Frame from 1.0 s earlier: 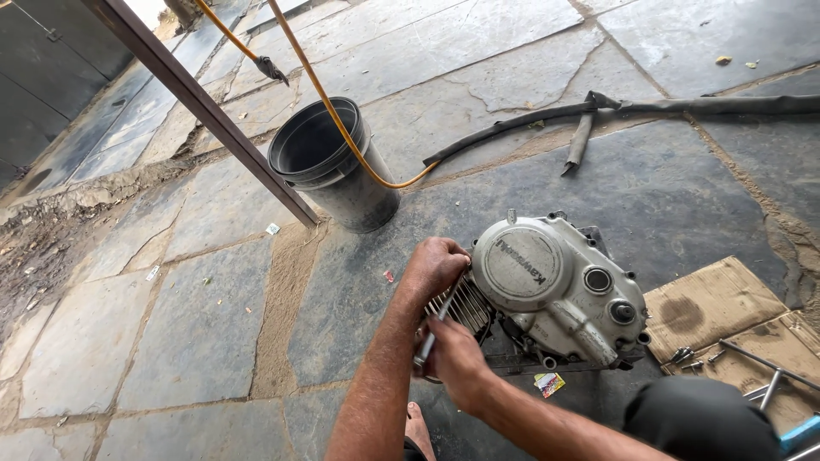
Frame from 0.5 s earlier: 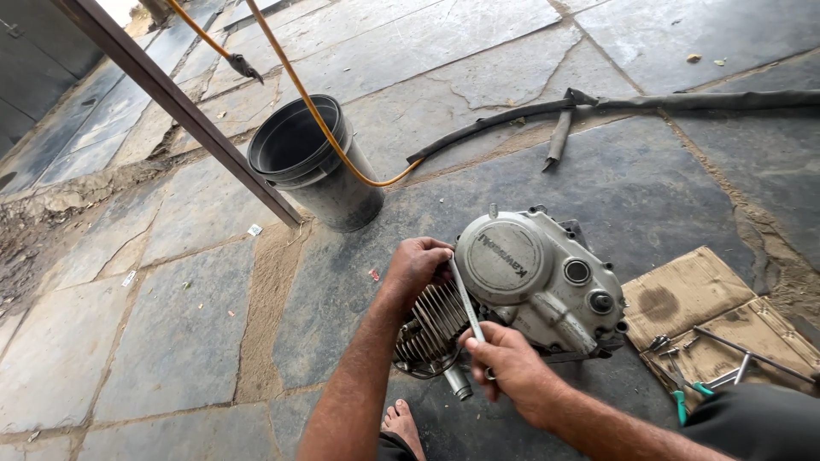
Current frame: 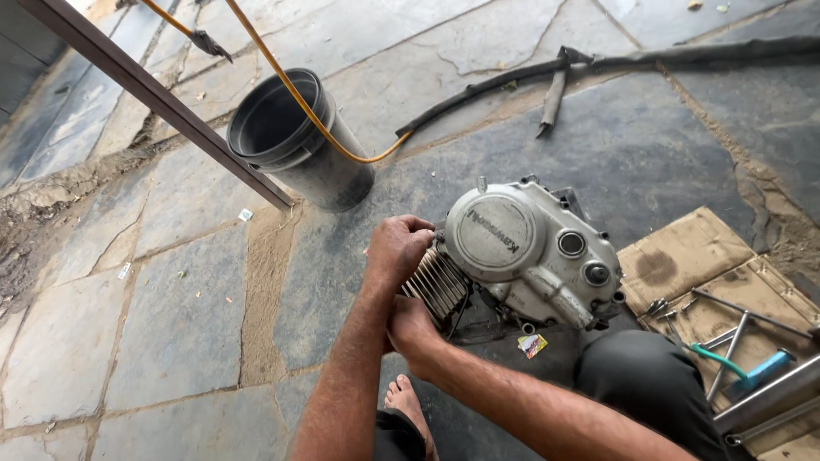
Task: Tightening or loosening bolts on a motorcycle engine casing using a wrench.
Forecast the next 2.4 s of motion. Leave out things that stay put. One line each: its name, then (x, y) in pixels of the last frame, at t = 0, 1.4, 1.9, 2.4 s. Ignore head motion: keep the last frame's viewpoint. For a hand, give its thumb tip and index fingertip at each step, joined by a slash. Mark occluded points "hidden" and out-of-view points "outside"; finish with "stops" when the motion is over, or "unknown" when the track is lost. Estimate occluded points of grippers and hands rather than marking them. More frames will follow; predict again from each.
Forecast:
silver ring wrench: hidden (468, 286) (482, 268) (483, 274)
left hand: (425, 236)/(429, 226) (447, 228)/(449, 231) (451, 247)/(448, 232) (444, 242)/(444, 242)
right hand: (379, 307)/(370, 319) (468, 307)/(471, 333) (488, 300)/(489, 326) (488, 305)/(488, 330)

